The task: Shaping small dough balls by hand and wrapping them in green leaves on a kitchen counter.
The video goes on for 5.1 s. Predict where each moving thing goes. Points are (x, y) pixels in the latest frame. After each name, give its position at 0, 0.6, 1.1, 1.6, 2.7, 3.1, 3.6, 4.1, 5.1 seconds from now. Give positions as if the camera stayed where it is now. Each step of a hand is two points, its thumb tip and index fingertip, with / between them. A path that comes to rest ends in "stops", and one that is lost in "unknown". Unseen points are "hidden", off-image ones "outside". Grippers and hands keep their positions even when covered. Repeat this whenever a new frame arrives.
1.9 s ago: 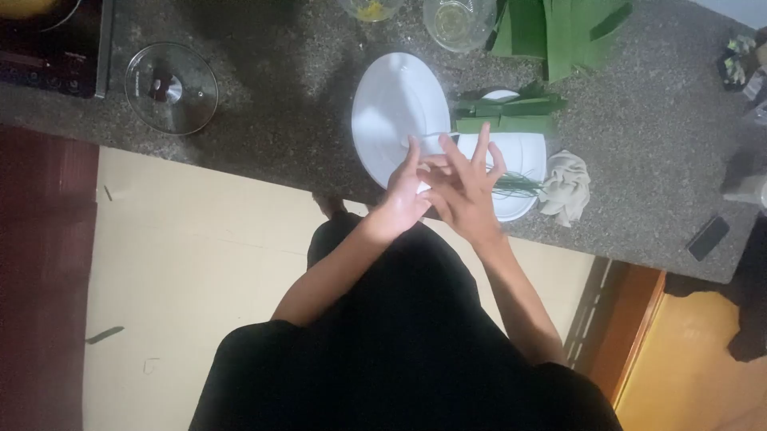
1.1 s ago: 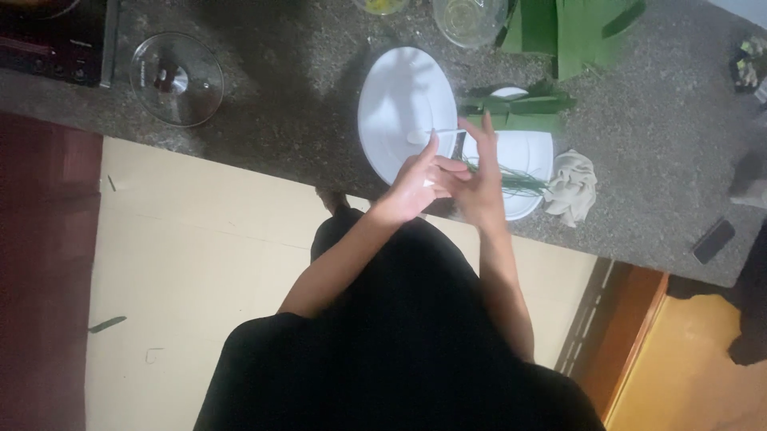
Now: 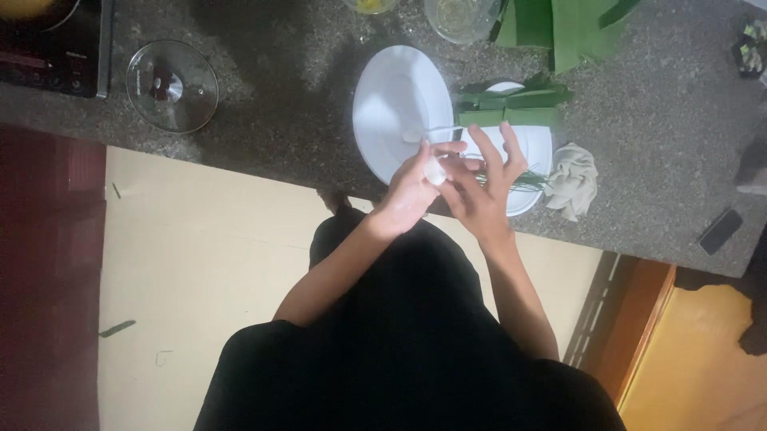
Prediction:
crumpled white tissue: (434, 172) (445, 167) (436, 161) (439, 168) (452, 135) (428, 146) (413, 146) (415, 157) (408, 160)
left hand: (425, 134)/(470, 144) (452, 154)/(456, 157) (441, 156)/(441, 151) (441, 157)/(444, 158) (441, 157)/(456, 118) (436, 150)/(445, 133) (419, 142)/(420, 134) (421, 169)/(415, 153) (410, 153)/(409, 144)
right hand: (431, 180)/(439, 165) (444, 176)/(447, 160) (425, 173)/(452, 153) (437, 173)/(442, 158) (444, 130)/(441, 137) (429, 135)/(422, 149) (435, 136)/(409, 155) (417, 143)/(407, 162) (425, 145)/(407, 165)

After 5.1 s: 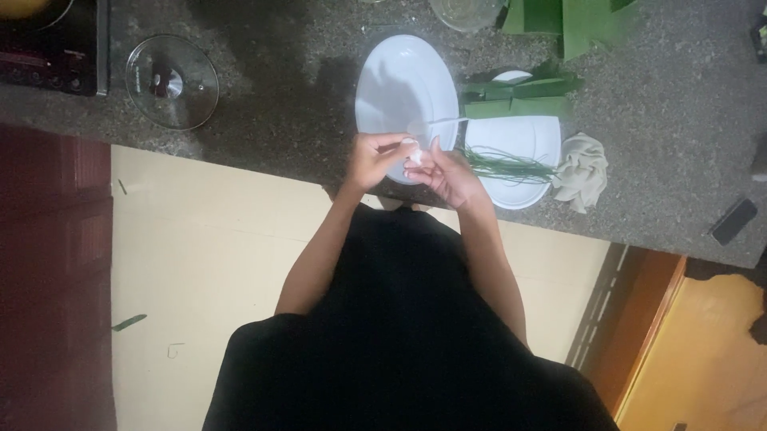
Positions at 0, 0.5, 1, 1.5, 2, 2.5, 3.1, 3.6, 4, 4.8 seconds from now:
crumpled white tissue: (413, 152) (424, 157) (417, 148) (414, 155) (430, 143) (426, 139) (418, 138) (424, 146) (419, 143) (412, 145)
left hand: (415, 146)/(415, 136) (438, 173)/(430, 151) (418, 156)/(417, 140) (413, 146)/(413, 145) (421, 142)/(418, 143) (428, 159)/(429, 116) (420, 151)/(419, 137) (421, 142)/(423, 141) (426, 131)/(421, 130) (427, 150)/(425, 153)
right hand: (431, 136)/(412, 158) (423, 144)/(419, 154) (427, 143)/(418, 163) (409, 161)/(419, 136) (424, 148)/(428, 136) (424, 140)/(423, 138) (444, 125)/(439, 117) (416, 152)/(419, 128) (414, 153)/(421, 118) (420, 148)/(421, 137)

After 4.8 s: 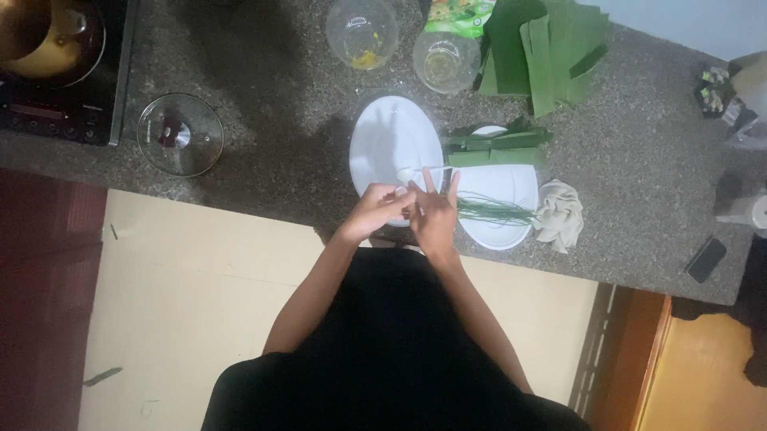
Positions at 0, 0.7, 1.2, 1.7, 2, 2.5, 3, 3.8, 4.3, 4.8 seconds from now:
crumpled white tissue: (401, 192) (412, 200) (412, 206) (419, 208) (418, 205) (409, 181) (419, 192) (423, 192) (420, 208) (413, 205)
left hand: (415, 196)/(414, 198) (417, 192)/(422, 194) (428, 202)/(427, 214) (421, 189)/(428, 205) (429, 214)/(433, 213) (420, 174)/(423, 188) (426, 192)/(427, 199) (424, 183)/(423, 176) (418, 205)/(423, 198) (421, 213)/(422, 201)
right hand: (409, 194)/(410, 184) (407, 212)/(414, 194) (401, 231)/(416, 192) (401, 221)/(418, 193) (411, 207)/(417, 202) (397, 204)/(409, 174) (410, 207)/(412, 180) (413, 194)/(422, 171) (414, 218)/(426, 170) (406, 224)/(417, 178)

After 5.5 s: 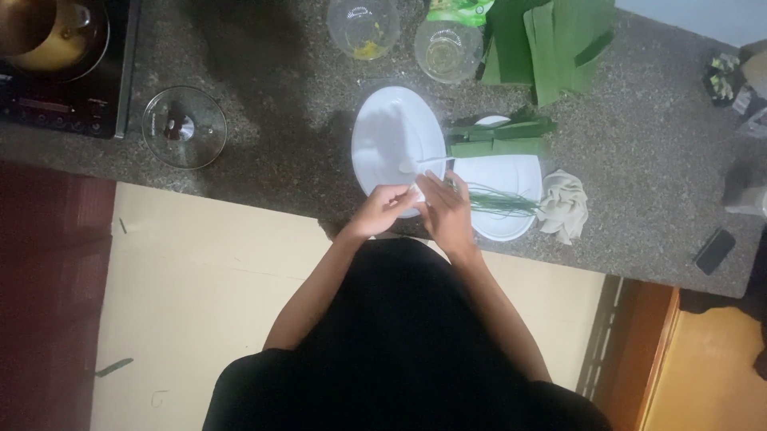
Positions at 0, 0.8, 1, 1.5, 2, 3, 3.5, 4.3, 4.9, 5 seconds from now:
crumpled white tissue: (416, 194) (418, 200) (415, 196) (404, 187) (404, 175) (411, 191) (403, 186) (402, 193) (411, 200) (414, 196)
left hand: (416, 196)/(424, 199) (423, 227)/(427, 180) (424, 216)/(425, 176) (409, 184)/(410, 186) (411, 183)/(410, 193) (417, 181)/(422, 187) (402, 174)/(409, 192) (401, 189)/(404, 203) (419, 206)/(411, 217) (416, 185)/(418, 198)
right hand: (408, 199)/(415, 180) (423, 189)/(412, 200) (415, 180)/(403, 193) (406, 199)/(419, 172) (400, 197)/(403, 175) (407, 192)/(408, 181) (392, 194)/(406, 171) (395, 204)/(404, 176) (409, 199)/(409, 190) (410, 205)/(411, 184)

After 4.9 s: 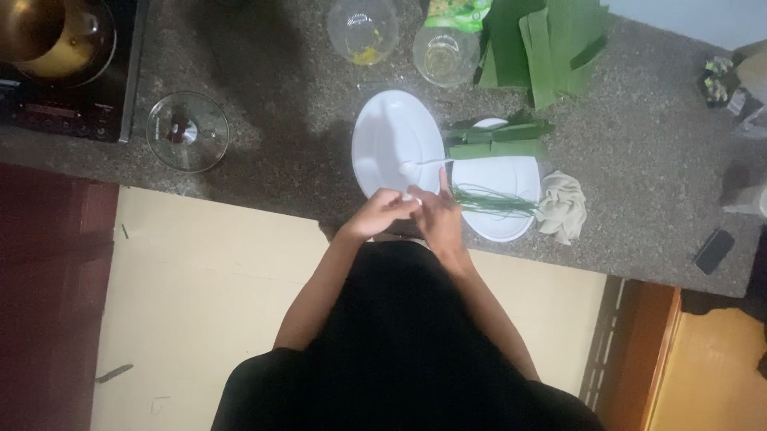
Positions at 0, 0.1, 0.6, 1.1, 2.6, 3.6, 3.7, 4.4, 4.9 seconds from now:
crumpled white tissue: (410, 198) (414, 194) (407, 190) (428, 175) (397, 191) (399, 195) (404, 190) (411, 187) (393, 199)
left hand: (419, 203)/(411, 215) (415, 182)/(417, 196) (409, 184)/(415, 189) (415, 174)/(409, 171) (397, 188)/(397, 177) (401, 185)/(398, 185) (400, 186)/(386, 176) (365, 189)/(364, 194) (368, 190)/(369, 193)
right hand: (409, 197)/(409, 187) (410, 203)/(410, 181) (401, 210)/(403, 179) (414, 176)/(419, 172) (392, 191)/(397, 179) (402, 192)/(404, 191) (408, 188)/(411, 187) (412, 197)/(410, 189) (392, 197)/(396, 196)

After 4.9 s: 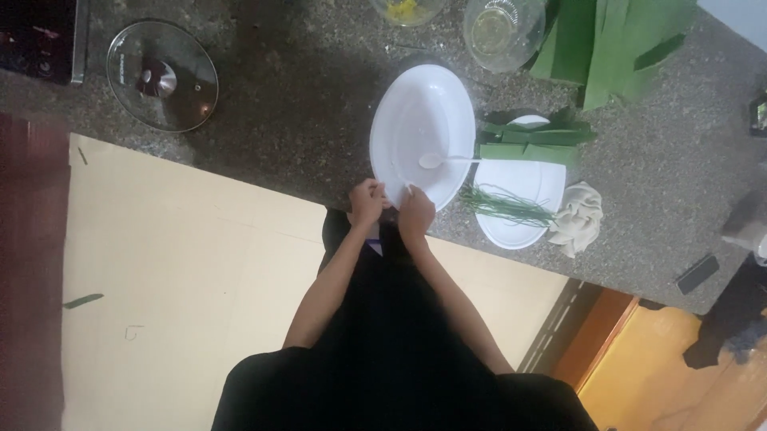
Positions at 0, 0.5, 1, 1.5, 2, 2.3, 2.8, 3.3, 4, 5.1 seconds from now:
crumpled white tissue: (406, 190) (407, 171) (388, 170) (389, 176) (404, 206) (417, 204) (421, 193) (404, 197) (484, 203) (482, 207)
large white oval plate: (422, 140) (422, 140) (422, 140) (427, 146) (428, 149) (428, 150) (431, 151) (429, 150) (455, 131) (446, 128)
left hand: (384, 183)/(383, 185) (382, 188)/(383, 193) (379, 187)/(383, 193) (382, 187)/(383, 189) (375, 185)/(374, 184) (375, 182)/(376, 183) (379, 184)/(378, 183) (377, 184)/(373, 182) (409, 164)/(395, 157) (401, 172)/(394, 174)
right hand: (406, 189)/(409, 187) (403, 169)/(405, 169) (384, 186)/(387, 172) (389, 204)/(387, 176) (405, 226)/(406, 206) (425, 213)/(420, 203) (422, 204)/(422, 194) (405, 203)/(405, 198) (499, 207)/(491, 207) (496, 214)/(488, 201)

